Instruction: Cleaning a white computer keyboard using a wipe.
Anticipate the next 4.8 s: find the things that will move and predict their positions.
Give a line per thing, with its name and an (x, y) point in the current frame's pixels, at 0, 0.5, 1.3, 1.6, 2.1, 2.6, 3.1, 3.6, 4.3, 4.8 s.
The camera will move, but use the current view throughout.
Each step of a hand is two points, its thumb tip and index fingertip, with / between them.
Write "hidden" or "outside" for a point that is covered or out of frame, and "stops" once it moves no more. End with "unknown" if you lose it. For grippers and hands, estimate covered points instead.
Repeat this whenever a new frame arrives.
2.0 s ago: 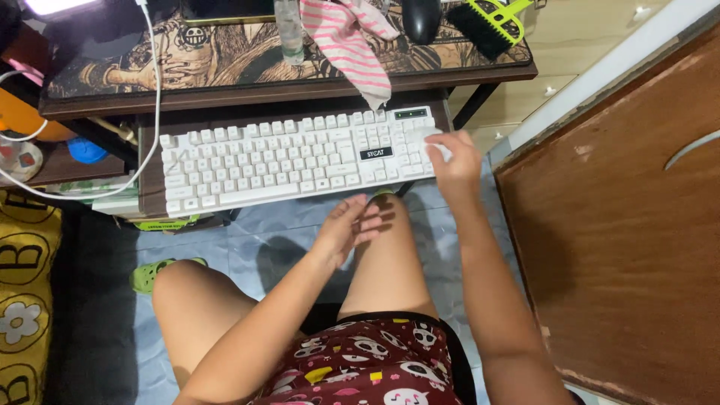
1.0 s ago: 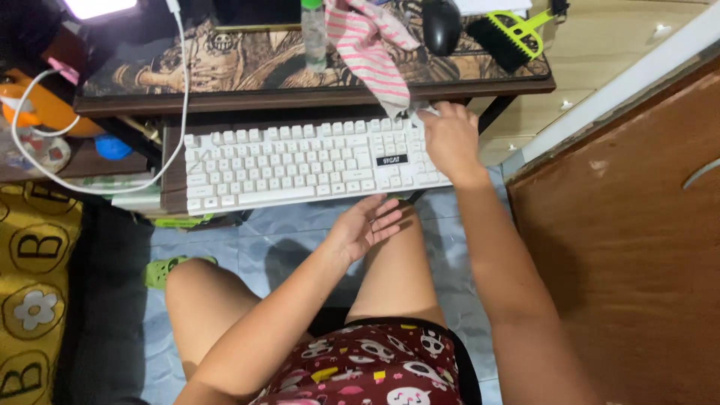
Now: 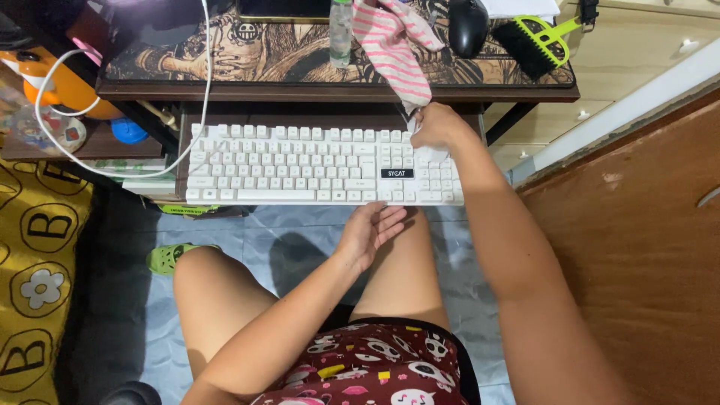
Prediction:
white cleaning wipe: (413, 124) (416, 123) (421, 129) (419, 131) (444, 128) (469, 126) (477, 139) (444, 133) (451, 151) (449, 131)
left hand: (379, 202)/(390, 201) (376, 200)/(385, 199) (373, 197)/(382, 197) (371, 196)/(381, 196) (370, 195)/(380, 194) (369, 193)/(378, 192) stops
right hand: (415, 143)/(423, 130) (415, 139)/(417, 121) (431, 127)/(419, 124) (428, 124)/(416, 123) (441, 124)/(449, 121) (470, 125)/(467, 118) (477, 146)/(476, 136) (438, 142)/(439, 138) (445, 138)/(453, 130) (448, 132)/(455, 127)

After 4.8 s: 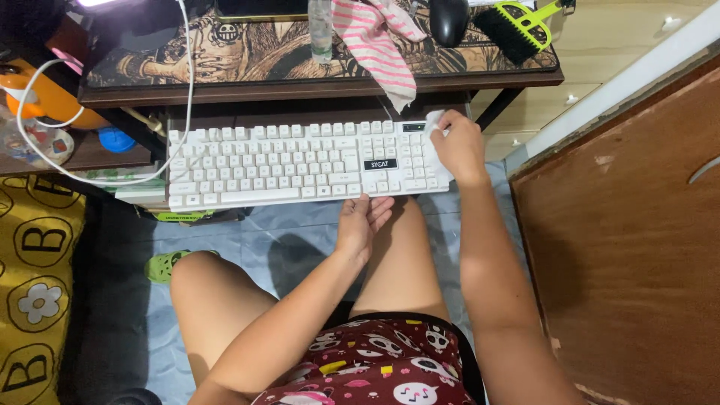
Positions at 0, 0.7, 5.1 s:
white cleaning wipe: (435, 130) (425, 139) (421, 146)
black computer mouse: (449, 19) (449, 19) (439, 3)
right hand: (434, 132)/(441, 126) (414, 132)/(433, 124) (423, 18)/outside

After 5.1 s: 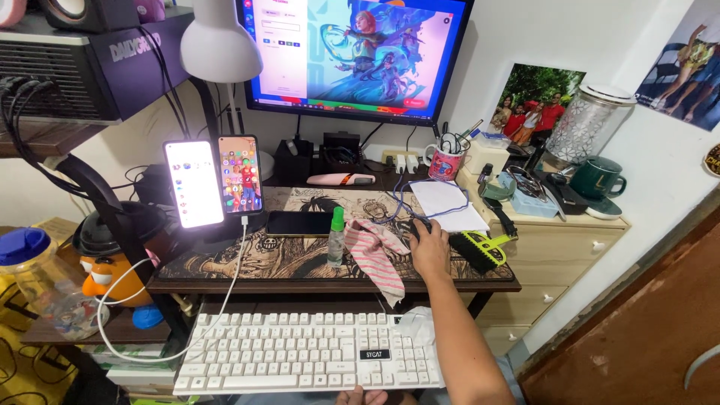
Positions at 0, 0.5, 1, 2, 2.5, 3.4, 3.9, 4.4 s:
white computer keyboard: hidden hidden (314, 352) (315, 351) (315, 351) (298, 348) stops
white cleaning wipe: (417, 326) (417, 326) (417, 326) (417, 326) (417, 326) (417, 326) (445, 319) hidden
right hand: (411, 237)/(416, 220) (410, 238)/(416, 219) (410, 238)/(416, 219) (410, 240)/(414, 221) (410, 241)/(413, 222) (458, 302)/(462, 291) (451, 315)/(454, 312) (407, 331)/(393, 322)

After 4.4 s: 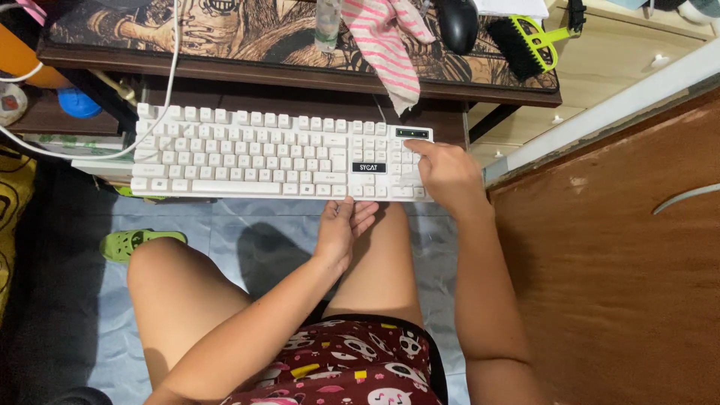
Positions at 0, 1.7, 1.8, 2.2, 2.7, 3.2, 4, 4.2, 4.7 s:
white computer keyboard: (285, 155) hidden (293, 145) (298, 151) (291, 155) (295, 150) (301, 154) (297, 154) (299, 139)
white cleaning wipe: hidden (438, 185) (421, 189) (397, 209) (419, 217) (385, 183) (376, 192) (410, 190) (365, 135)
right hand: (426, 157)/(409, 143) (390, 182)/(422, 155) (373, 186)/(388, 165) (410, 192)/(406, 182) (430, 191)/(425, 187) (392, 182)/(386, 159) (373, 178)/(361, 164) (409, 170)/(409, 152) (361, 158)/(364, 157)

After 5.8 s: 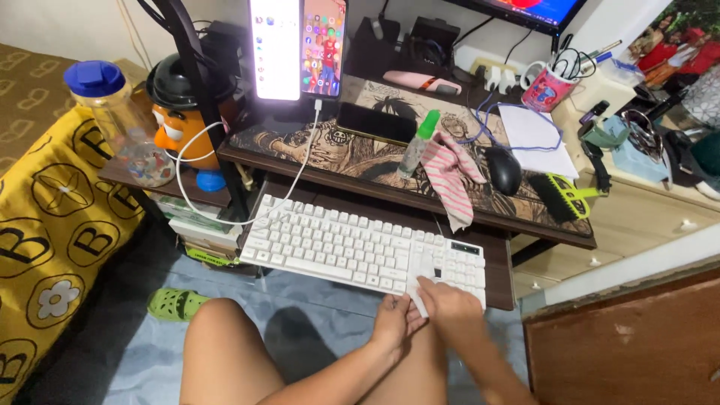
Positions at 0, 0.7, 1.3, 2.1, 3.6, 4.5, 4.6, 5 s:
white computer keyboard: (366, 251) (369, 249) (356, 252) (357, 256) stops
white cleaning wipe: (421, 281) (452, 272) (437, 288) (423, 274) (456, 255) (469, 247) (465, 243) (490, 303)
right hand: (416, 295)/(418, 282) (447, 283)/(451, 277) (435, 299)/(436, 290) (418, 286)/(418, 280) (465, 269)/(466, 269) (459, 267)/(460, 263) (464, 263)/(460, 258) (480, 320)/(481, 315)

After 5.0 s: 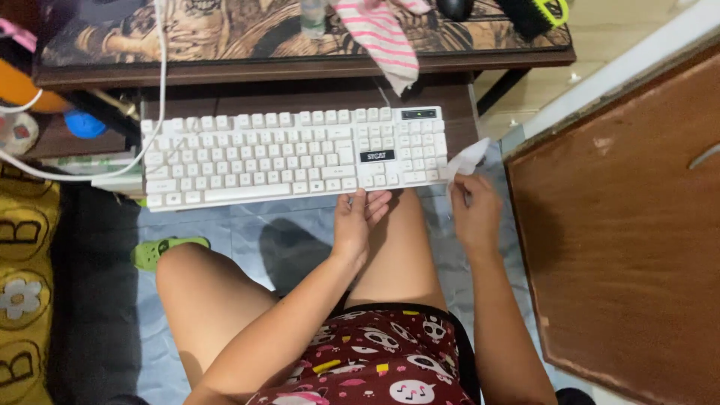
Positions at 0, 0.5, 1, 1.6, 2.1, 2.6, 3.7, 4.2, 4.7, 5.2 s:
white computer keyboard: (295, 156) (298, 156) (303, 155) (302, 160) (299, 156) (298, 158) (307, 155) (308, 147) (310, 151) (314, 147)
white cleaning wipe: (465, 162) (463, 171) (446, 187) (446, 184) (444, 188) (408, 190) (369, 198) (369, 196) (361, 206) (366, 182)
left hand: (359, 189)/(367, 187) (362, 187)/(368, 184) (365, 188)/(372, 184) (366, 187)/(374, 183) (362, 185)/(370, 184) (362, 187)/(369, 185) (322, 194)/(336, 187) (323, 189)/(338, 183) stops
right hand: (454, 184)/(455, 178) (447, 180)/(451, 167) (435, 182)/(454, 168) (435, 181)/(455, 161) (440, 201)/(445, 189) (407, 205)/(406, 189) (377, 210)/(368, 197) (371, 217)/(365, 198) (350, 229)/(365, 193) (355, 188)/(375, 169)

